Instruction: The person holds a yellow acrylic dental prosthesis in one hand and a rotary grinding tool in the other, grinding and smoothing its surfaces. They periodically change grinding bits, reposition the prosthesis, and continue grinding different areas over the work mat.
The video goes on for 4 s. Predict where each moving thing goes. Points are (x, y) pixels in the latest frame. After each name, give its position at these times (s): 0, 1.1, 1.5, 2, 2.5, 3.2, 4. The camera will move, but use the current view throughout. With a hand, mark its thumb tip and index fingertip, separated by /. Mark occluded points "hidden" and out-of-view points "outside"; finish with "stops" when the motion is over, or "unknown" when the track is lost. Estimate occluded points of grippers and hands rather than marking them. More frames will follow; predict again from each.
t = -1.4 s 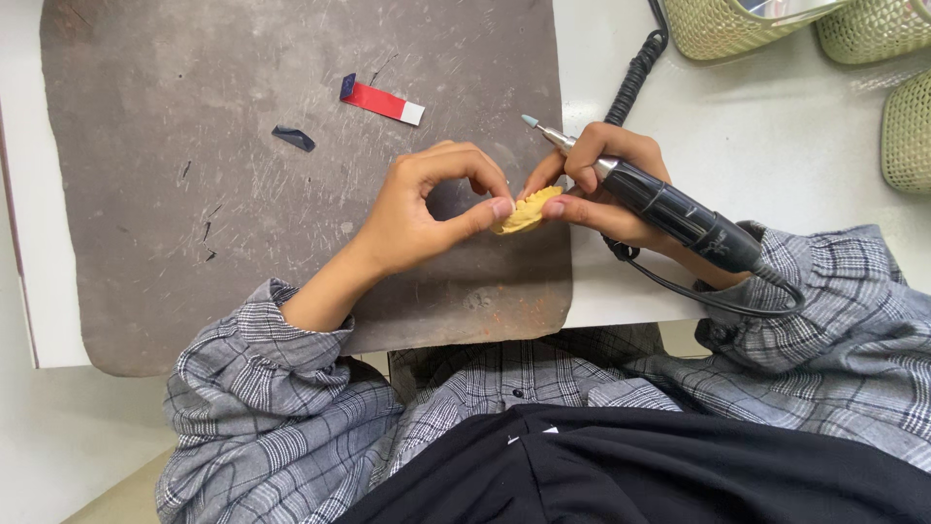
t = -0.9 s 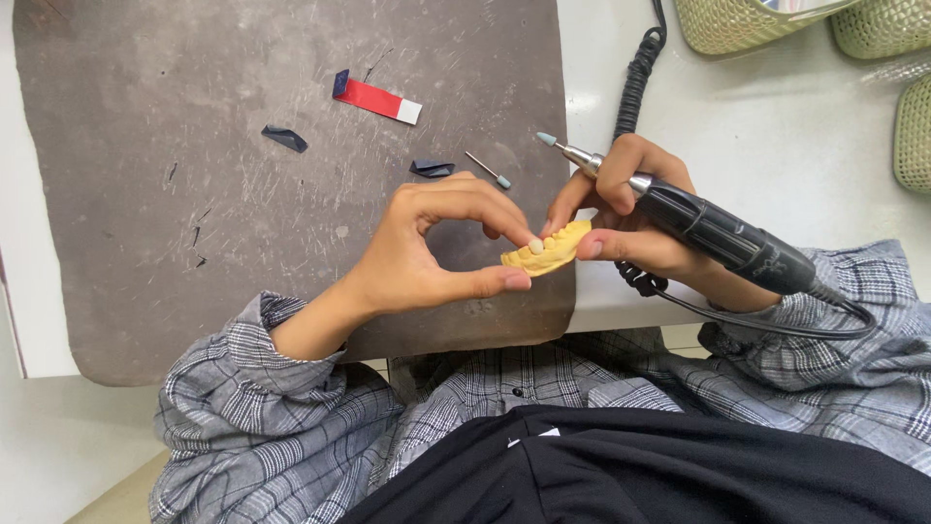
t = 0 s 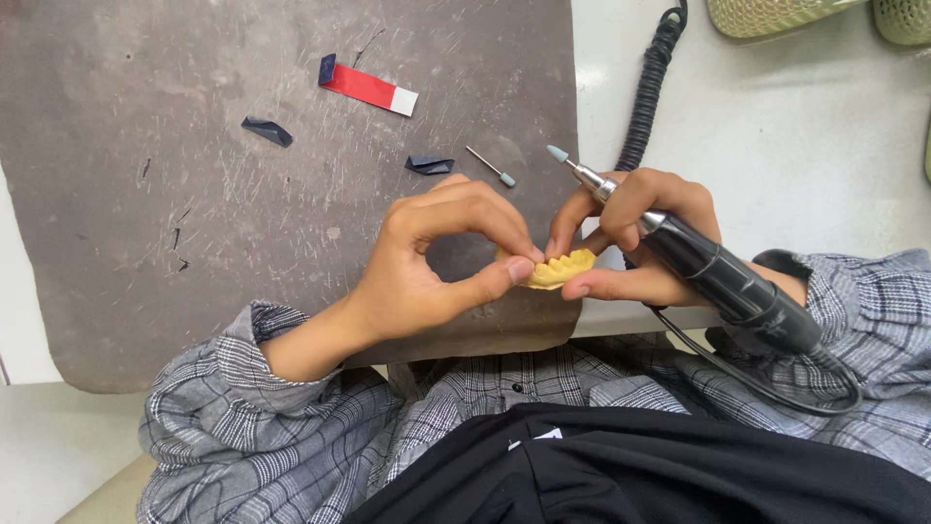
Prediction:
yellow dental arch model: (560, 269) (530, 136) stops
black rotary grinding handpiece: (701, 263) (666, 266) (712, 288) (723, 269) (724, 260) (724, 255) (724, 246)
small ivory dental crown: hidden (499, 187) (521, 210) stops
left hand: (522, 269)/(519, 256) (486, 193)/(490, 179) (507, 211)/(511, 199) (509, 214)/(514, 204) stops
right hand: (575, 281)/(620, 237) (570, 250)/(560, 197) (600, 259)/(591, 241) (599, 235)/(590, 229) (598, 232)/(591, 229) (596, 229)/(590, 229) (597, 221)/(590, 223)

